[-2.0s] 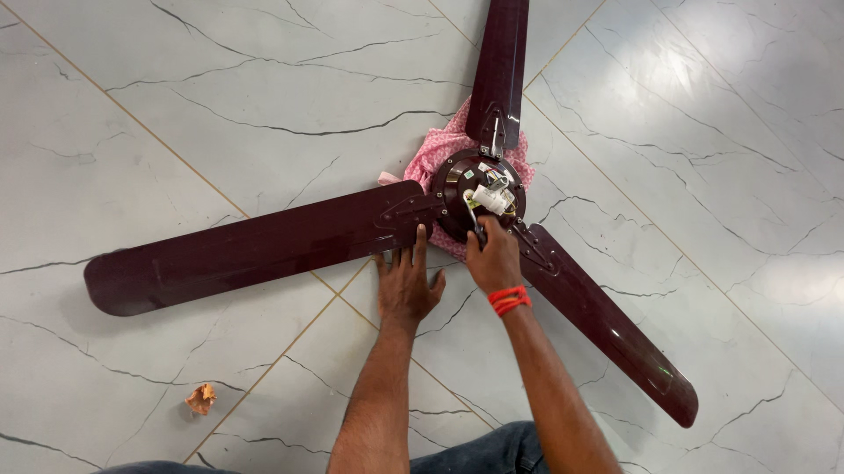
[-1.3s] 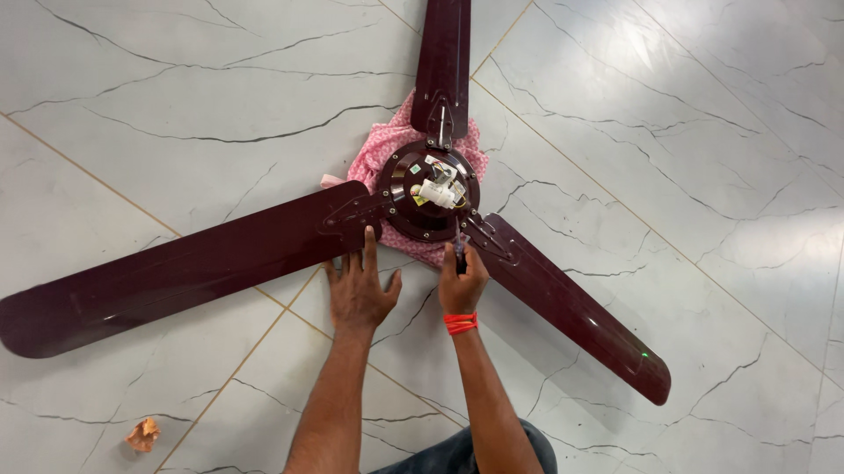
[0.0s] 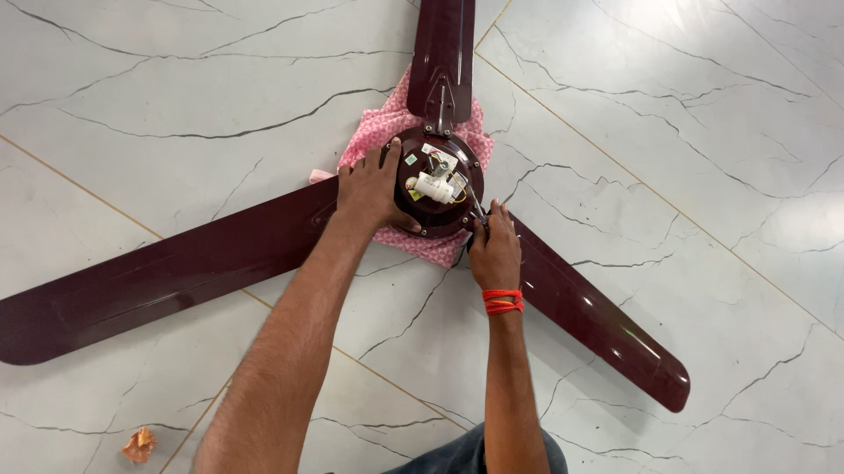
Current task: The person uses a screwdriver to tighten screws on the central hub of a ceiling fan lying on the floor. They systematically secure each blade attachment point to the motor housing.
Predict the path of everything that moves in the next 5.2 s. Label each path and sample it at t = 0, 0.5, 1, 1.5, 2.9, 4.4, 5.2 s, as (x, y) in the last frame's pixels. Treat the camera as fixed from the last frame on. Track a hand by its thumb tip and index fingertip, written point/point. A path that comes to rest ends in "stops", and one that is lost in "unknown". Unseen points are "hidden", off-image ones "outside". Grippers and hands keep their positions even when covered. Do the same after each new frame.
screwdriver with red and black handle: (480, 215) (491, 221) (489, 222) (485, 218) (461, 176) (433, 163) (438, 177)
maroon three-blade ceiling fan: (433, 183) (419, 221) (414, 242) stops
pink patterned cloth: (382, 132) (371, 166) (367, 189) stops
left hand: (416, 235)/(394, 141) (403, 276)/(379, 180) (381, 236)/(327, 158) (381, 234)/(328, 170) (382, 232)/(325, 170) stops
right hand: (480, 221)/(492, 204) (487, 227)/(493, 241) (482, 221)/(488, 221) (478, 215)/(486, 207) (456, 178)/(474, 157) (447, 160)/(446, 163) (435, 179)/(468, 182)

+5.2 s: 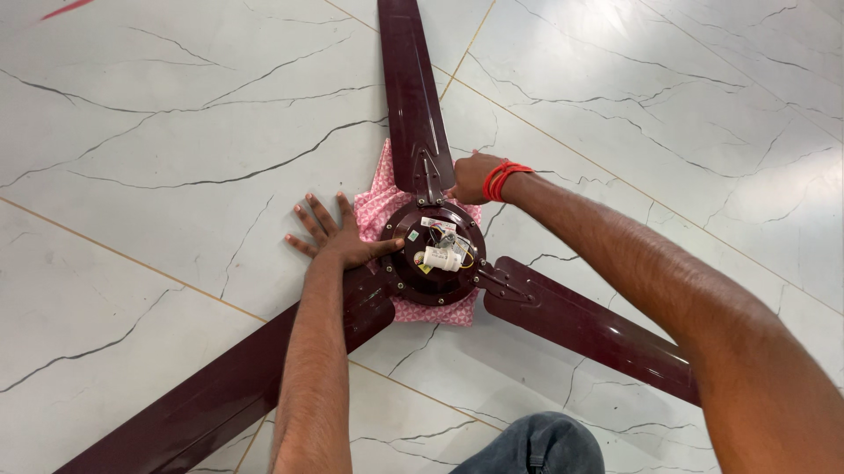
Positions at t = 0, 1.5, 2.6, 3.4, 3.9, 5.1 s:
screwdriver with red and black handle: (451, 194) hidden (435, 188) (480, 206) (451, 190) (443, 183)
left hand: (404, 249)/(336, 194) (404, 253)/(336, 198) (403, 252)/(338, 198) (399, 221)/(361, 174) (450, 199)/(449, 186) (439, 191)/(452, 162)
right hand: (448, 195)/(479, 194) (441, 196)/(455, 196) (450, 178)/(449, 186) (466, 210)/(477, 197) (465, 232)/(478, 215) (416, 303)/(447, 288)

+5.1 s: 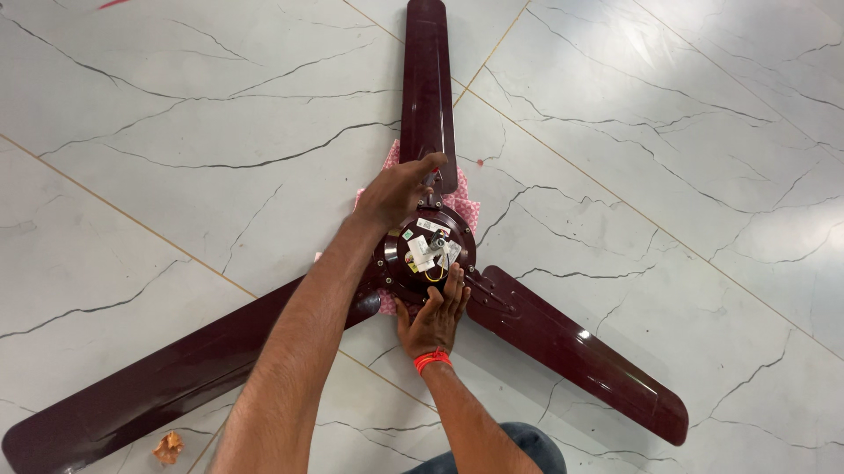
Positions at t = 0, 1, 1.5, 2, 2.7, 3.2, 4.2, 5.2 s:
screwdriver with red and black handle: (433, 182) hidden hidden hidden hidden hidden hidden (442, 168)
left hand: (429, 189)/(441, 161) (447, 196)/(439, 179) (420, 186)/(425, 185) (425, 188)/(426, 176) (415, 185)/(406, 182) (440, 190)/(434, 178) (444, 166)/(433, 157) (444, 125)/(457, 158)
right hand: (398, 298)/(429, 286) (398, 300)/(414, 313) stops

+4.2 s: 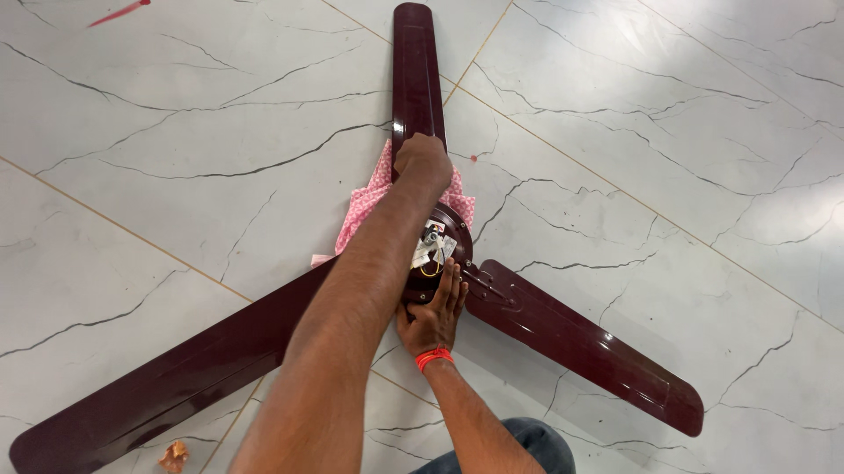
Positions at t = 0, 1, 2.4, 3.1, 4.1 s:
screwdriver with red and black handle: hidden (431, 169) (391, 189) (426, 175) (424, 173)
left hand: (435, 167)/(424, 159) (430, 126)/(445, 158) (398, 165)/(396, 157) (442, 185)/(450, 149) (429, 164)/(438, 144)

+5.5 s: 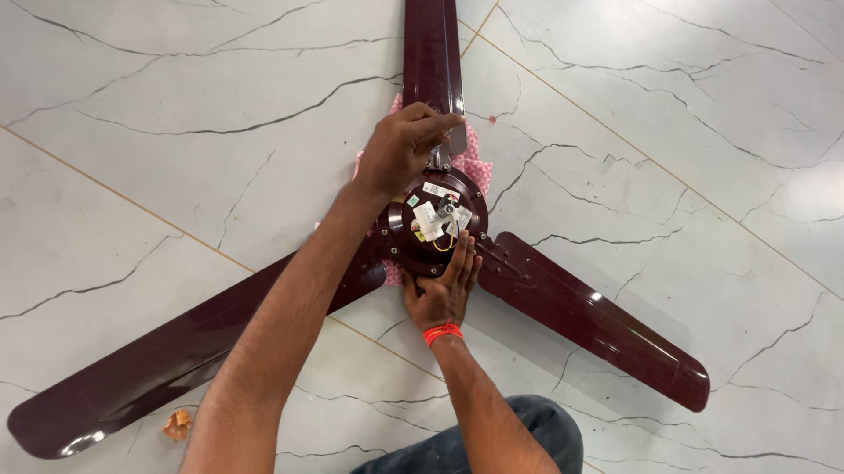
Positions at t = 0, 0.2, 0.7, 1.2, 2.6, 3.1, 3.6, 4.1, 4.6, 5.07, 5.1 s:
screwdriver with red and black handle: (435, 145) (434, 145) (429, 138) (433, 140) (438, 127) (440, 128) (439, 129) stops
left hand: (446, 138)/(461, 121) (452, 148)/(457, 126) (436, 124)/(448, 107) (446, 138)/(452, 120) (450, 121)/(446, 101) (457, 125)/(455, 107) (446, 120)/(453, 103) (454, 125)/(463, 110) (439, 120)/(447, 99) (454, 134)/(455, 110) (453, 132)/(453, 109)

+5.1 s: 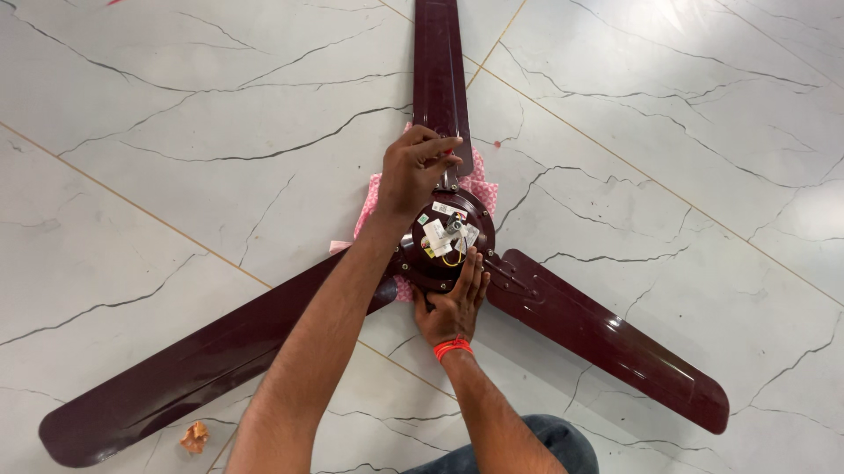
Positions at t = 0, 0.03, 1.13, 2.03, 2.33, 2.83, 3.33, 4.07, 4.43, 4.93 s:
screwdriver with red and black handle: (444, 163) (444, 164) (440, 160) (438, 153) (439, 161) (440, 155) (445, 156) (428, 157) (433, 170) hidden
left hand: (460, 161)/(460, 140) (458, 160)/(458, 139) (445, 150)/(458, 135) (444, 144)/(447, 131) (440, 152)/(454, 134) (455, 145)/(455, 132) (466, 151)/(465, 137) (419, 159)/(421, 150) (430, 168)/(431, 155) (435, 172)/(427, 167)

